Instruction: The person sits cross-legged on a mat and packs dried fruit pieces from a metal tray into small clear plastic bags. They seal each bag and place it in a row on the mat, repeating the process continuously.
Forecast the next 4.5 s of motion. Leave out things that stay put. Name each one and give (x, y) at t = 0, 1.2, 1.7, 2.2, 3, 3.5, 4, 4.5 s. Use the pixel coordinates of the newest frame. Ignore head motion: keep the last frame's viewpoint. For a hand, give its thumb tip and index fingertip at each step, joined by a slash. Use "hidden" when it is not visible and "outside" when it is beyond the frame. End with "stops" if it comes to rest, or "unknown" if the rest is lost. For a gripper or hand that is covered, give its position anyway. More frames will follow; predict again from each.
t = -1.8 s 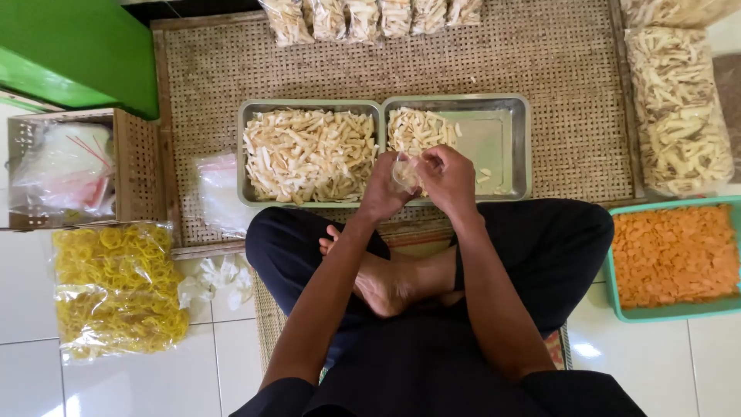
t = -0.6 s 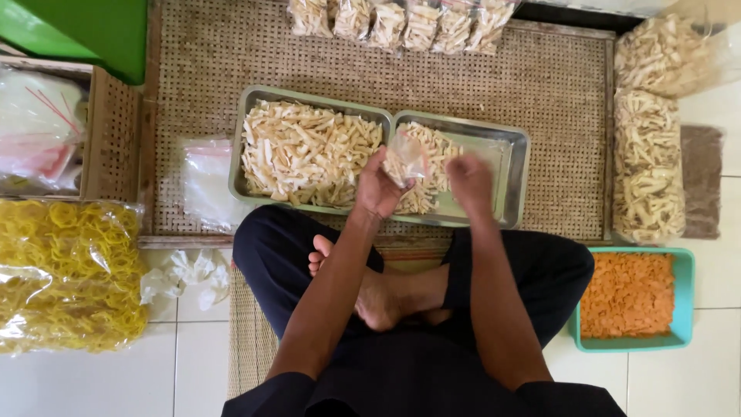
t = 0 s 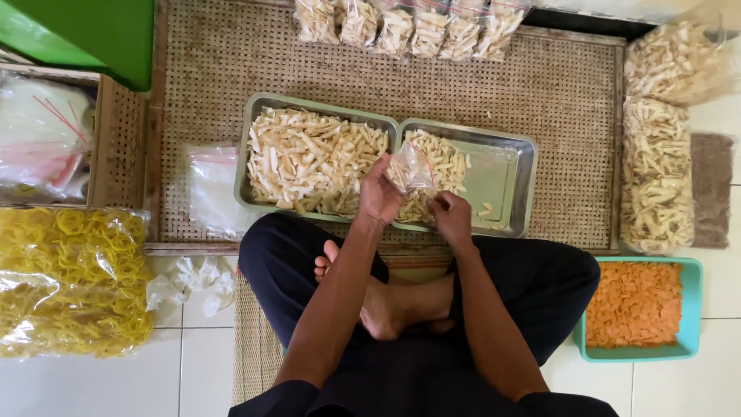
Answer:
small clear zip bag of dried fruit pieces: (409, 169) (413, 176) (419, 182) (423, 186) (409, 176) stops
left hand: (386, 154)/(397, 155) (394, 158)/(395, 161) (398, 164)/(402, 166) (400, 158)/(415, 163) (386, 161)/(404, 165) stops
right hand: (431, 199)/(431, 204) (435, 187)/(439, 185) (444, 183)/(439, 174) (451, 176)/(441, 170) (427, 210)/(429, 212) (461, 181)/(461, 178) (428, 179)/(433, 180) (450, 169)/(452, 165)

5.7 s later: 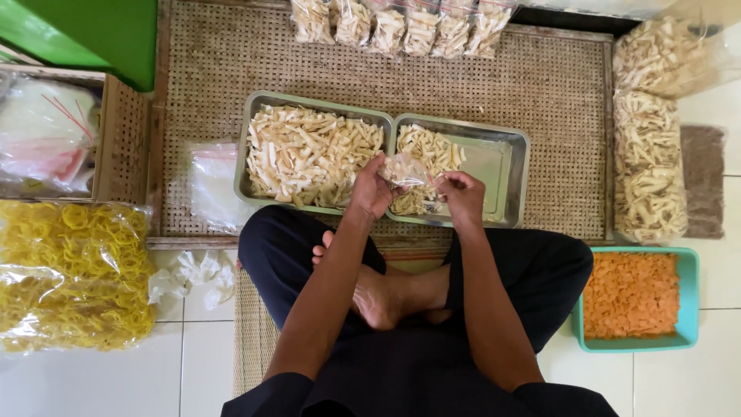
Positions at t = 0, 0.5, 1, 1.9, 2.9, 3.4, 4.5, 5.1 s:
small clear zip bag of dried fruit pieces: (404, 171) (403, 169) (398, 166) (402, 167) (423, 180) (410, 180) (406, 172) (409, 170)
left hand: (378, 153)/(394, 157) (381, 151)/(394, 156) (383, 150)/(391, 155) (383, 150)/(393, 155) (391, 151)/(408, 156) (397, 155)/(406, 163) stops
right hand: (440, 179)/(442, 175) (431, 158)/(432, 153) (417, 164)/(419, 159) (421, 168)/(432, 160) (439, 163)/(422, 166) (431, 174)/(420, 171) (424, 199)/(425, 197) (439, 164)/(441, 157)

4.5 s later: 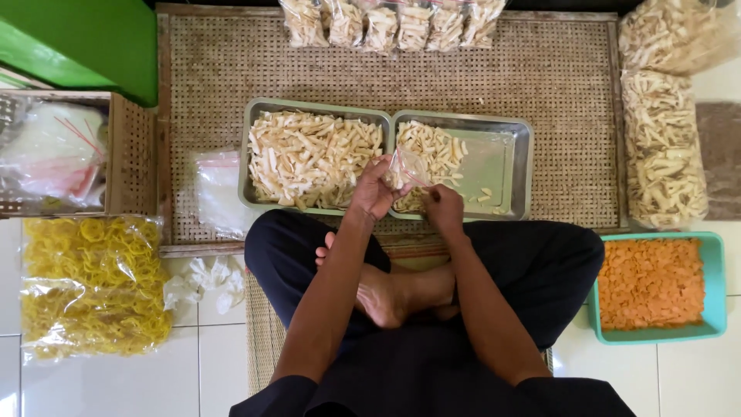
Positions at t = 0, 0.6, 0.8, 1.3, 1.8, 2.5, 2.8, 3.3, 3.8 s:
small clear zip bag of dried fruit pieces: (404, 171) (408, 169) (403, 171) (405, 170) (403, 171) (412, 164) stops
left hand: (391, 159)/(387, 158) (394, 157)/(387, 156) (394, 158)/(388, 157) (390, 158)/(386, 158) (385, 158)/(382, 160) (381, 156)/(387, 151) (376, 151)/(396, 151) (358, 153)/(396, 150) (365, 154)/(394, 153)
right hand: (427, 197)/(428, 195) (434, 162)/(435, 155) (420, 166)/(416, 159) (426, 156)/(426, 158) (430, 168)/(431, 172) (414, 236)/(416, 242) (412, 234)/(416, 233) (395, 194)/(400, 194) (389, 187)/(392, 187)

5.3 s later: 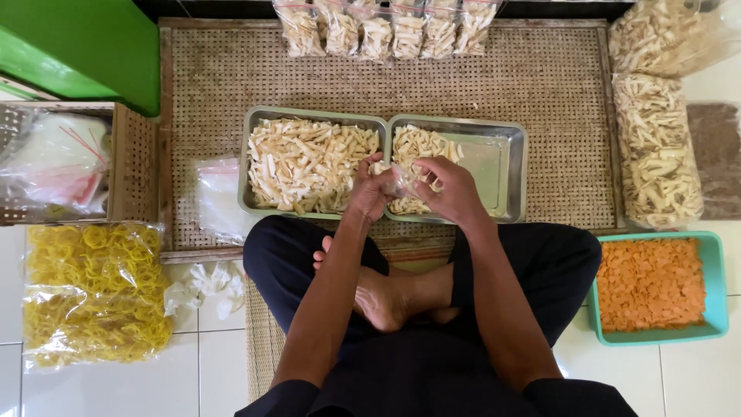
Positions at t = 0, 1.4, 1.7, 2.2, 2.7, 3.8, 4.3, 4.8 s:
left hand: (393, 174)/(380, 156) (399, 170)/(386, 171) (395, 158)/(400, 171) (400, 169)/(403, 178) (391, 168)/(397, 174) (391, 167)/(382, 169) (395, 166)/(380, 163) (398, 169)/(380, 160)
right hand: (416, 182)/(415, 164) (410, 176)/(408, 175) (416, 169)/(401, 170) (419, 175)/(404, 180) (446, 184)/(454, 177) (424, 188)/(429, 184) (432, 188)/(430, 190) (420, 181)/(416, 178)

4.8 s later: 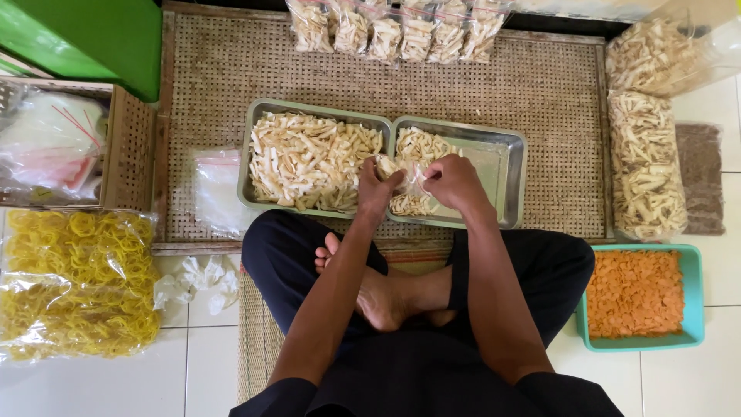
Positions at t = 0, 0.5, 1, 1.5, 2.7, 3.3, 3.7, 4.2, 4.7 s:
left hand: (405, 170)/(386, 160) (402, 168)/(386, 162) (400, 171)/(389, 166) (402, 171)/(391, 167) (379, 157)/(387, 156) (381, 159)/(391, 163) (382, 156)/(396, 163) (383, 154)/(391, 160) (377, 165)/(378, 163)
right hand: (427, 183)/(422, 181) (427, 181)/(422, 172) (420, 168)/(422, 162) (429, 174)/(426, 169) (417, 173)/(411, 167) (418, 203)/(395, 198) (413, 207)/(406, 212) (430, 179)/(430, 176) (418, 206)/(425, 200)

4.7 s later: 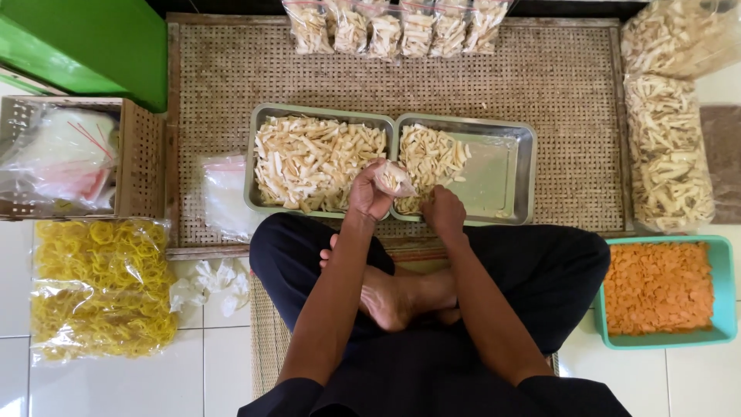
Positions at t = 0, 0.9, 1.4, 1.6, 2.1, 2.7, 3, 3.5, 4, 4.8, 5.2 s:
small clear zip bag of dried fruit pieces: (393, 180) (394, 176) (395, 176) (395, 176) (399, 179) (399, 183) (397, 179) (397, 180) (401, 178) (405, 176) (409, 177)
left hand: (380, 164)/(382, 163) (382, 166)/(374, 163) (390, 164)/(386, 159) (391, 163)/(387, 159) (393, 161)/(391, 162) (381, 158)/(395, 168) (381, 156)/(388, 164) (378, 159)/(385, 163) (383, 157)/(389, 162) (392, 154)/(399, 158) (390, 157)/(397, 159)
right hand: (424, 205)/(432, 198) (433, 183)/(429, 179) (417, 180)/(413, 165) (416, 173)/(414, 168) (408, 185)/(406, 164) (413, 173)/(411, 167) (438, 196)/(445, 192) (427, 208)/(430, 206) (447, 196)/(446, 190) (421, 175)/(416, 169) (455, 186)/(462, 176)

